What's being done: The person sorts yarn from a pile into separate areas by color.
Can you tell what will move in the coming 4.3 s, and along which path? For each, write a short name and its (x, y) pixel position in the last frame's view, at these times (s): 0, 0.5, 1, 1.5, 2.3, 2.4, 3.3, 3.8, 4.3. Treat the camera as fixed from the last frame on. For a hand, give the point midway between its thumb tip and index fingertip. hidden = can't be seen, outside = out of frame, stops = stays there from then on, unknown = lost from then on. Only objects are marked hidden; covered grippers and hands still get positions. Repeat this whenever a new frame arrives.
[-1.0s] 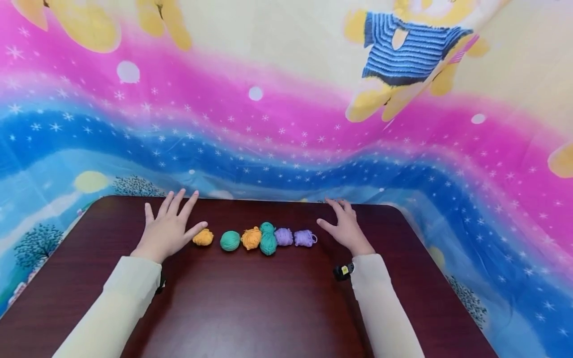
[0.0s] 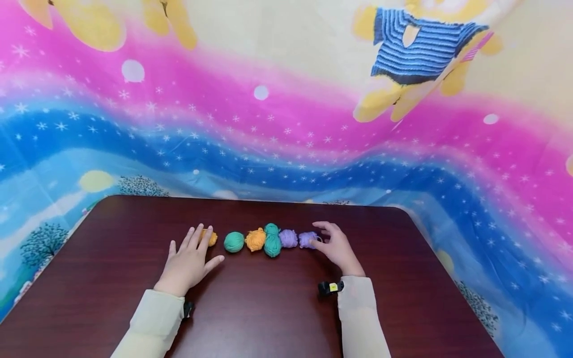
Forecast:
purple yarn ball with loose loop: (308, 240) (308, 240) (308, 240) (312, 239) (317, 238) (319, 236) (351, 224) (366, 229) (371, 236)
right hand: (315, 233) (311, 238) (313, 241) (318, 239) (322, 239) (324, 237) (357, 226) (373, 231) (378, 239)

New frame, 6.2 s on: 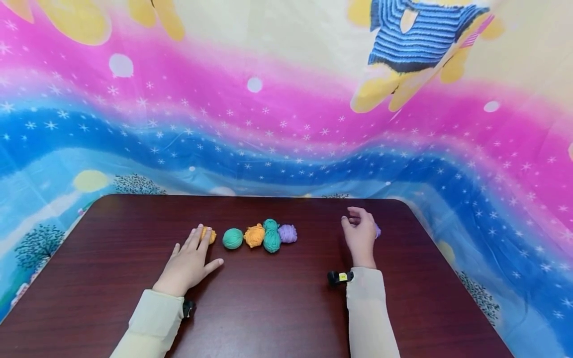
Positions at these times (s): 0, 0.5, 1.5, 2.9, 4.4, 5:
purple yarn ball: (287, 234) (287, 234) (287, 234) (288, 235) (330, 219) (354, 219)
right hand: (349, 213) (320, 214) (292, 235) (291, 237) (333, 220) (358, 219)

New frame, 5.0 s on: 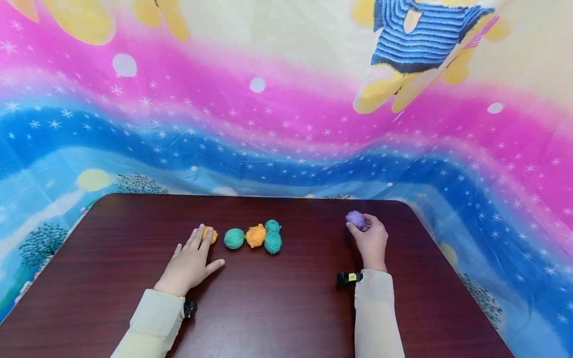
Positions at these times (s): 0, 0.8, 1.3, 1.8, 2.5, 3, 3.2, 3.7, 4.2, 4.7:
right hand: (360, 220) (363, 229) (367, 230) (366, 225) (329, 216) (302, 222) (293, 226) (278, 238) (276, 242) (275, 243)

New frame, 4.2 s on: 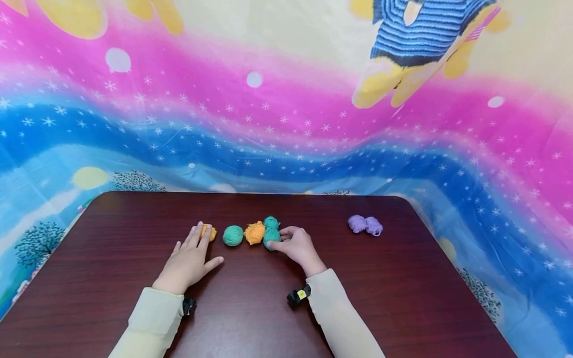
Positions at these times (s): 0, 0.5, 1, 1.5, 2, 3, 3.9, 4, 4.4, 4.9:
two-lobed green yarn bundle: (271, 233) (272, 232) (275, 231) (278, 230) (286, 223) (313, 208) (306, 216) stops
right hand: (275, 239) (274, 241) (280, 241) (286, 236) (296, 229) (321, 215) (321, 218) (317, 218) (299, 220) (277, 230)

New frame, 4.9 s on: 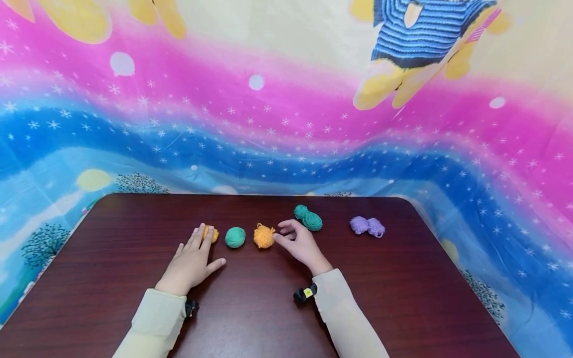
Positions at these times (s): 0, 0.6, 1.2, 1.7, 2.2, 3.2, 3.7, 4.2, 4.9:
fluffy orange yarn ball: (263, 237) (264, 236) (265, 235) (266, 235) (266, 241) (249, 264) (240, 285) (234, 292) (231, 294)
right hand: (279, 231) (271, 239) (267, 240) (270, 241) (270, 244) (255, 267) (248, 285) (241, 292) (239, 291)

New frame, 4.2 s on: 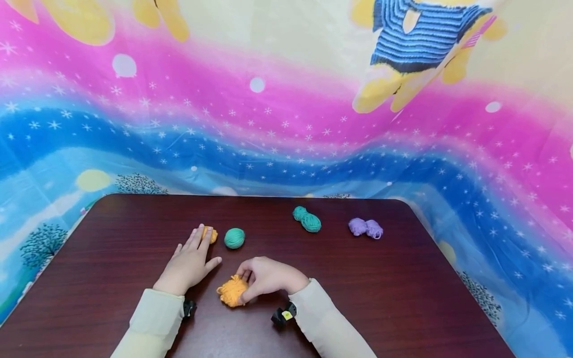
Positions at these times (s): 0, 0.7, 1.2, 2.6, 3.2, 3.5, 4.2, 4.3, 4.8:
round green yarn ball: (235, 238) (235, 238) (235, 238) (234, 240) (243, 231) (255, 225) (282, 221) (284, 222) (289, 221)
right hand: (240, 291) (239, 290) (249, 261) (233, 241) (243, 233) (254, 226) (282, 221) (284, 221) (290, 220)

